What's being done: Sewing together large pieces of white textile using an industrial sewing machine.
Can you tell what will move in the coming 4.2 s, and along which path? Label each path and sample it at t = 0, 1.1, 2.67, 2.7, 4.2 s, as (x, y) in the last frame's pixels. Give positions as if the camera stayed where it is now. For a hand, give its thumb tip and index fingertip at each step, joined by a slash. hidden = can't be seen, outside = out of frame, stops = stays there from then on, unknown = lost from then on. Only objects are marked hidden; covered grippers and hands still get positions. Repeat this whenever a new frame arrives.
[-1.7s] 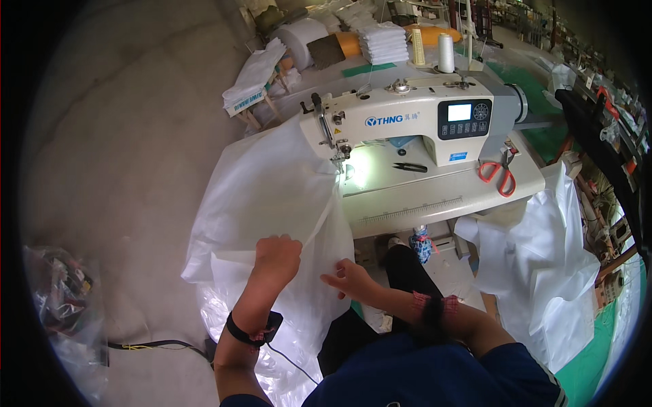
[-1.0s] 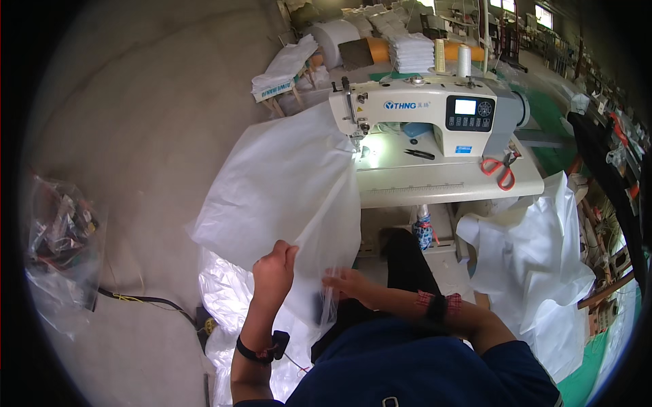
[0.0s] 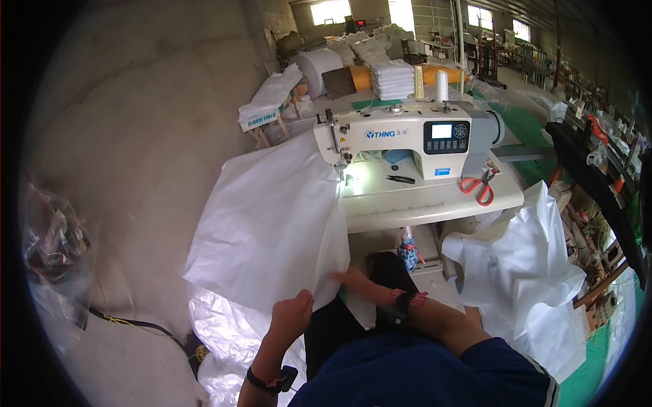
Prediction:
large white fabric sheet: (277, 226) (270, 233) (278, 210) (278, 210) (278, 215)
left hand: (313, 302)/(307, 301) (307, 308)/(313, 307) (345, 275)/(342, 277) (346, 274)/(344, 275) (276, 211)/(265, 187)
right hand: (329, 273)/(328, 274) (301, 388)/(294, 381) (343, 234)/(348, 213) (344, 234)/(348, 213) (345, 202)/(346, 189)

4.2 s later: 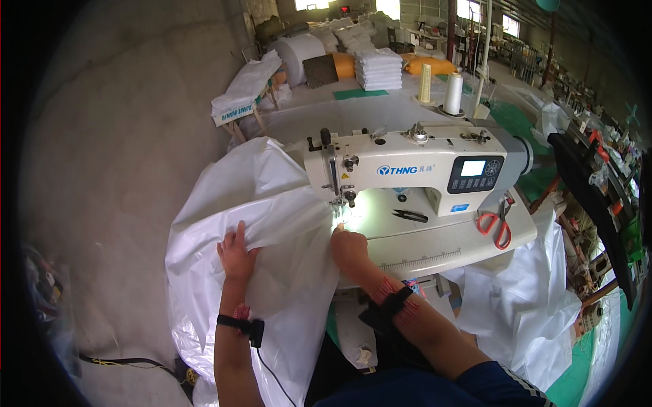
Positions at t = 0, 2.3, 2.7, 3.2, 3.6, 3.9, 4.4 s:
large white fabric sheet: (260, 259) (256, 278) (253, 269) (239, 245) (254, 229) (257, 242) (262, 274)
left hand: (256, 250)/(241, 223) (230, 272)/(216, 260) (229, 252)/(219, 240) (226, 262)/(222, 250) (250, 281)/(236, 261) (290, 322)/(271, 296) (290, 340)/(281, 325)
right hand: (340, 241)/(342, 224) (330, 305)/(322, 307) (281, 301)/(282, 293) (266, 292)/(268, 285) (299, 331)/(296, 328) (319, 342)/(316, 338) (329, 375)/(330, 375)

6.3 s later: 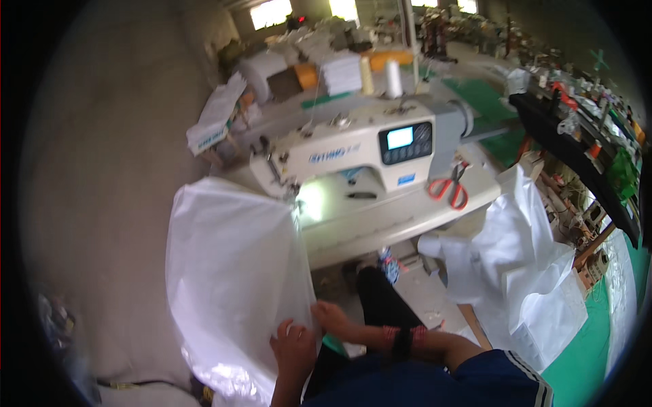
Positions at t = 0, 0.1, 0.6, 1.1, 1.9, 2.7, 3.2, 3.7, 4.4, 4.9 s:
large white fabric sheet: (239, 275) (240, 279) (238, 275) (240, 283) (236, 274) (233, 280) (236, 280) (236, 275) (237, 264) (238, 260)
left hand: (314, 336)/(309, 339) (320, 341)/(315, 343) (268, 321)/(256, 307) (313, 324)/(308, 328) (326, 320)/(317, 324) (322, 316)/(317, 319) (331, 311)/(326, 315) (313, 293)/(310, 296) (241, 267)/(227, 254) (238, 247)/(227, 239)
right hand: (311, 307)/(311, 314) (312, 306)/(311, 313) (312, 312)/(311, 317) (313, 319)/(313, 317) (300, 218)/(304, 216) (301, 226)/(304, 221) (314, 268)/(315, 249) (308, 262)/(310, 247) (300, 224)/(304, 225) (307, 328)/(311, 323)

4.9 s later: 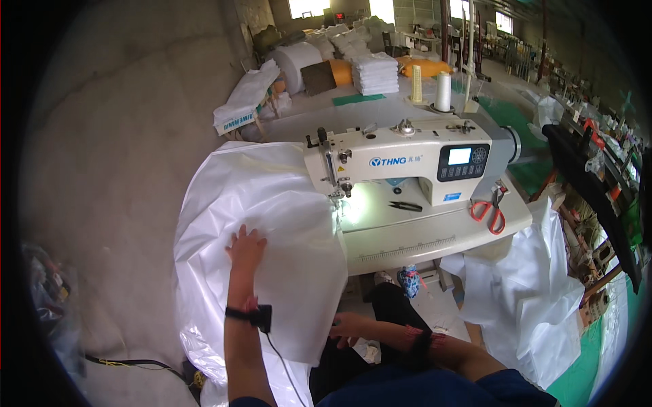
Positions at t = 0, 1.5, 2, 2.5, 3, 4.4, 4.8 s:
large white fabric sheet: (265, 254) (266, 267) (272, 272) (269, 275) (266, 275) (263, 277) (261, 268)
left hand: (267, 241)/(256, 230) (334, 305)/(321, 301) (278, 291)/(273, 288) (295, 306)/(294, 301) (329, 345)/(321, 342) (329, 347)/(330, 342) (335, 355)/(332, 354)
right hand: (329, 334)/(331, 328) (344, 357)/(341, 364) (318, 288)/(319, 293) (327, 360)/(323, 365) (333, 369)/(339, 362) (337, 379)/(328, 377) (334, 301)/(334, 293)

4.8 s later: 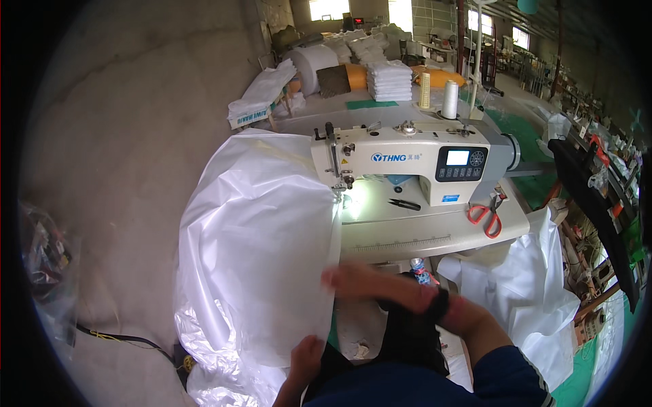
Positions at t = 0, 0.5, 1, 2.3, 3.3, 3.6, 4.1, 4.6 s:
large white fabric sheet: (262, 249) (263, 247) (265, 237) (264, 236) (253, 236) (259, 232) (259, 244) (261, 249)
left hand: (323, 341)/(321, 341) (334, 350)/(334, 348) (340, 305)/(338, 306) (261, 235)/(247, 220) (242, 222)/(236, 217) (186, 245)/(192, 231) (346, 274)/(343, 265) (257, 237)/(244, 227)
right hand: (328, 287)/(329, 280) (339, 232)/(342, 226) (342, 262)/(348, 241) (343, 235)/(345, 220) (341, 223)/(344, 214) (350, 243)/(347, 242) (346, 308)/(344, 306) (336, 336)/(329, 339)

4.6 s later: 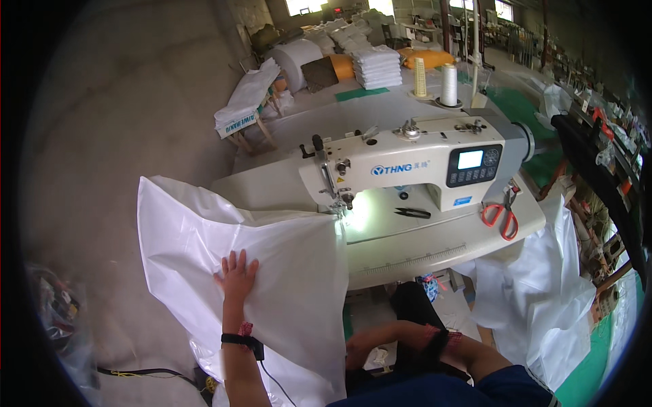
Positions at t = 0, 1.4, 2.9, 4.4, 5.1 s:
large white fabric sheet: (263, 280) (243, 258) (248, 275) (249, 271) (265, 282)
left hand: (256, 264)/(242, 254) (282, 327)/(276, 313) (267, 331)/(270, 331) (247, 284)/(231, 273) (315, 355)/(320, 351)
right hand: (352, 362)/(346, 363) (284, 363)/(281, 354) (291, 358)/(284, 363) (285, 354)/(288, 337) (344, 327)/(352, 312)

